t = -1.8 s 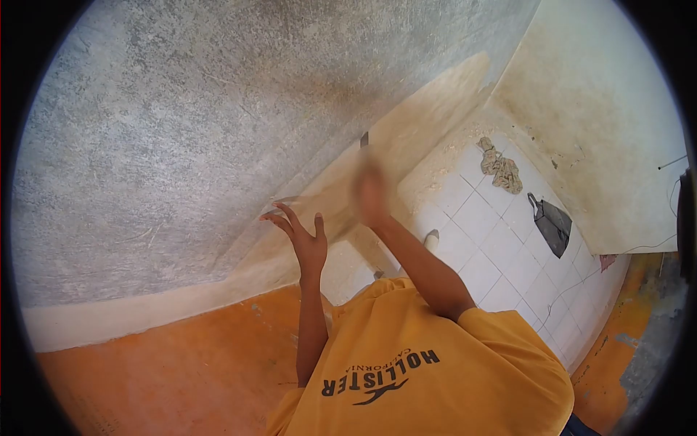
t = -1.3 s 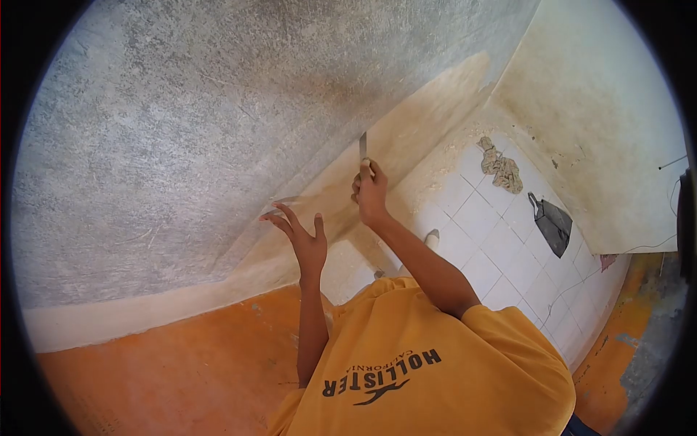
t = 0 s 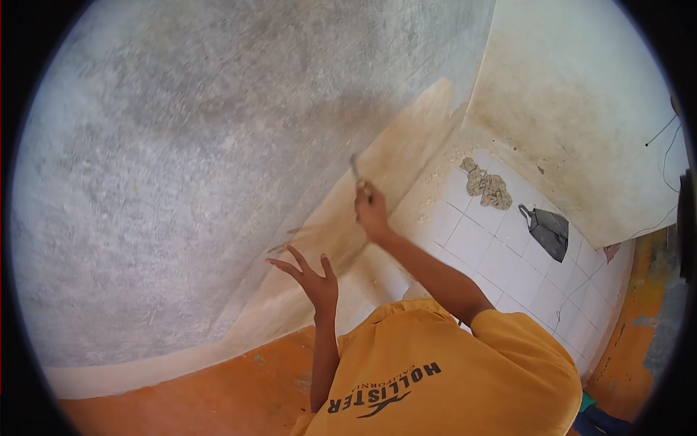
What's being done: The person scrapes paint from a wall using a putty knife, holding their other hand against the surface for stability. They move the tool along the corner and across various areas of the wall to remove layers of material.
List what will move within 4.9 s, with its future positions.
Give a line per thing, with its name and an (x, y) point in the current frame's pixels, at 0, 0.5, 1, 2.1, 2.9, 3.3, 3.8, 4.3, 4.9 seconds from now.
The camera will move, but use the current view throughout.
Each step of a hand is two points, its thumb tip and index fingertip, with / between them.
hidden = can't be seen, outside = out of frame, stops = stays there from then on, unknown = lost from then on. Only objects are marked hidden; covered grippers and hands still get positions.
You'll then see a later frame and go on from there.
putty knife with green handle: (358, 179) (409, 124) (418, 116) (438, 124) (523, 159) (532, 110) (529, 72) outside outside
left hand: (324, 254)/(286, 243) (359, 206)/(329, 186) (375, 166)/(347, 149) (413, 164)/(390, 141) (488, 134)/(477, 111) (497, 90)/(487, 71) (501, 40)/(493, 25) (497, 6)/outside (487, 7)/outside
right hand: (358, 185)/(355, 185) (407, 121)/(402, 124) (417, 114)/(413, 120) (442, 125)/(434, 130) (525, 160)/(520, 160) (533, 110)/(529, 111) (532, 74)/(529, 73) outside outside

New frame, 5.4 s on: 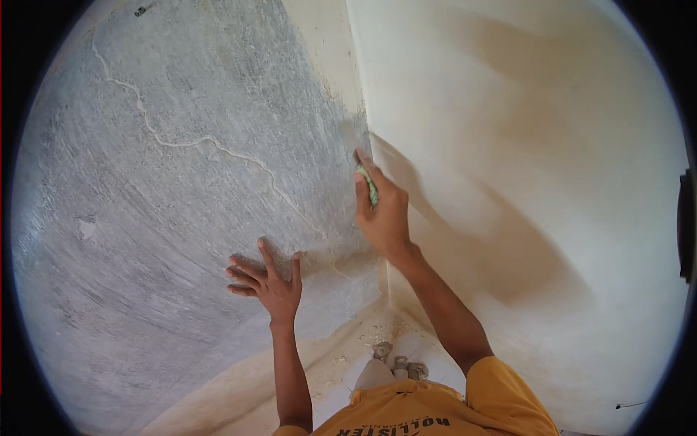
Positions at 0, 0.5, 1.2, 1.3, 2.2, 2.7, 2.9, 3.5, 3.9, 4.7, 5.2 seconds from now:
putty knife with green handle: (360, 168) (365, 153) (363, 171) (373, 142) (370, 141) (368, 146) (369, 153) (371, 134) (366, 159) (370, 148) (366, 153)
right hand: (360, 176)/(362, 150) (363, 165)/(367, 140) (361, 175)/(365, 151) (370, 155)/(373, 132) (368, 154)/(372, 133) (367, 159)/(370, 137) (368, 166)/(371, 145) (370, 149)/(372, 128) (367, 166)/(369, 143) (371, 158)/(372, 135) (367, 164)/(368, 141)

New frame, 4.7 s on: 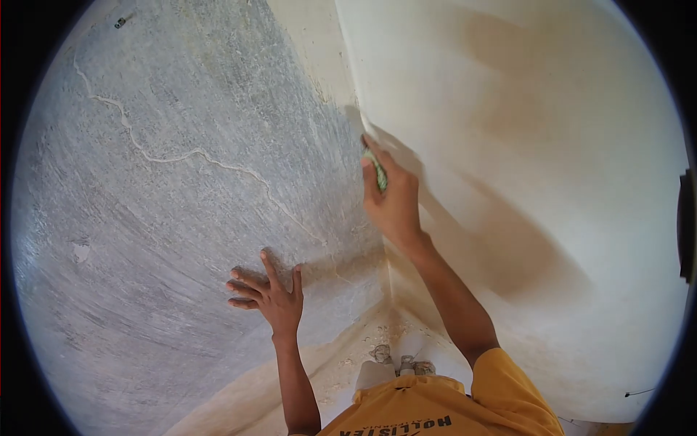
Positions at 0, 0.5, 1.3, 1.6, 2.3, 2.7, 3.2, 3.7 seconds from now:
putty knife with green handle: (367, 152) (363, 157) (366, 149) (365, 135) (365, 157) (367, 153) (367, 146) (368, 141)

